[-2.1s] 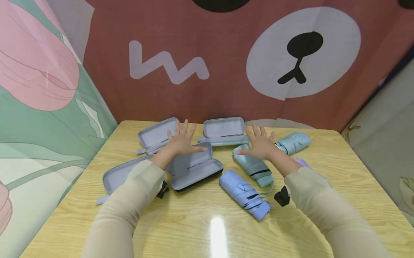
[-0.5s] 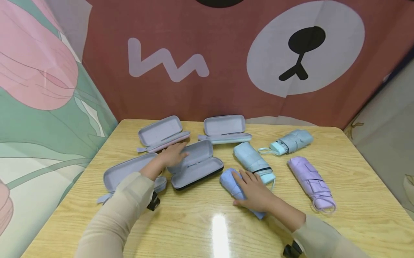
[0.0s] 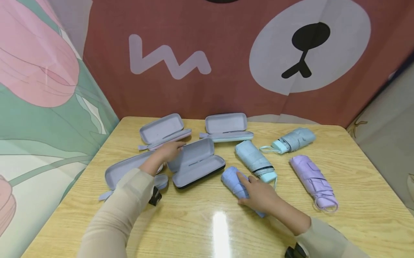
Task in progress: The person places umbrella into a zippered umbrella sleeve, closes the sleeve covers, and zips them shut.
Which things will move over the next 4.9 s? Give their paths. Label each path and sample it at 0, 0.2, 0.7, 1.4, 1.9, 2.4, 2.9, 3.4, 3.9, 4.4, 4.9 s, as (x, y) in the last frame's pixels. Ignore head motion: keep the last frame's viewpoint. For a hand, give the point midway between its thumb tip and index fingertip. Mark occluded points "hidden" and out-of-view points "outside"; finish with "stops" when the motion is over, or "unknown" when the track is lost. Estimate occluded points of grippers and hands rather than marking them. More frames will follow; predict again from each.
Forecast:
periwinkle blue folded umbrella: (246, 191) (246, 191) (245, 191) (250, 185) (251, 179) (242, 173) (235, 172) (229, 173) (223, 174) (219, 174) (214, 174)
black zippered umbrella case: (197, 166) (197, 166) (197, 165) (199, 166) (201, 166) (201, 167) (203, 168) (206, 169) stops
left hand: (186, 145) (184, 146) (181, 147) (184, 146) (186, 146) (188, 146) (191, 146) (195, 147) stops
right hand: (240, 187) (241, 188) (244, 187) (251, 182) (253, 178) (244, 173) (237, 172) (230, 173) (224, 174) (219, 173) (214, 174)

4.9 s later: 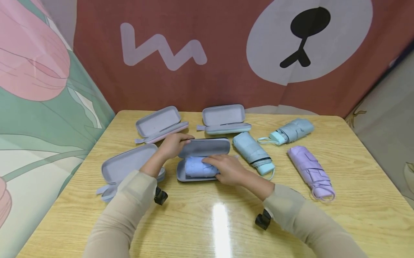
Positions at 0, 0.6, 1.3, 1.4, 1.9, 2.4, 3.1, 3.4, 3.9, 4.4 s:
right hand: (211, 167) (207, 168) (203, 169) (203, 169) (204, 169) (205, 170) (214, 169) (219, 168) (228, 165) (232, 161)

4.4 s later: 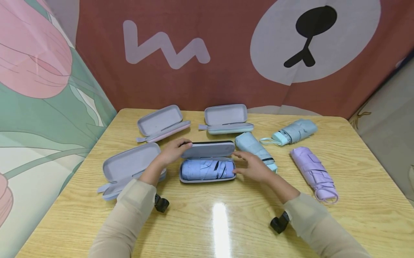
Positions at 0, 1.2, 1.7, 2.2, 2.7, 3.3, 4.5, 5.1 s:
right hand: (234, 162) (234, 150) (233, 150) (231, 153) (230, 155) (230, 161) (216, 156) (218, 160)

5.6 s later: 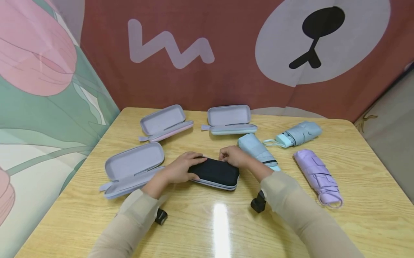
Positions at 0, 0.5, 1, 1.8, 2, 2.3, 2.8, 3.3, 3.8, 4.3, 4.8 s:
left hand: (206, 169) (205, 169) (205, 168) (204, 166) (204, 166) (208, 166) (210, 165) (210, 165) (209, 167) (214, 171) (214, 168)
right hand: (223, 161) (232, 163) (234, 158) (241, 164) (240, 164) (238, 159) (239, 160) (241, 163) (238, 161) (238, 160) (241, 165)

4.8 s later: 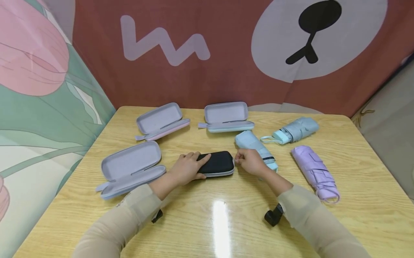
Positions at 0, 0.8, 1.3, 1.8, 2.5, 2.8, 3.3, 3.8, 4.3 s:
right hand: (238, 162) (236, 166) (234, 157) (233, 159) (229, 164) (230, 162) (229, 155) (227, 154) (227, 159)

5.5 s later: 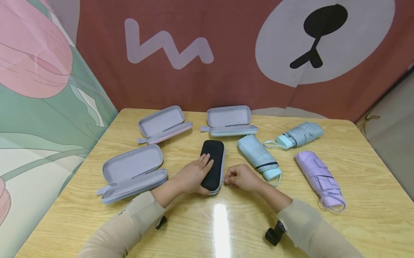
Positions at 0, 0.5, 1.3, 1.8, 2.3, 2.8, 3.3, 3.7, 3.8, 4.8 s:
black zippered umbrella case: (212, 167) (214, 167) (217, 167) (218, 170) (219, 173) (219, 176) (215, 179) (211, 182) (210, 182) (208, 185)
left hand: (214, 177) (219, 178) (227, 179) (227, 182) (229, 184) (228, 182) (226, 182) (223, 182) (223, 182) (222, 186)
right hand: (227, 182) (230, 183) (236, 179) (240, 179) (243, 179) (243, 178) (245, 180) (247, 186) (248, 187) (239, 209)

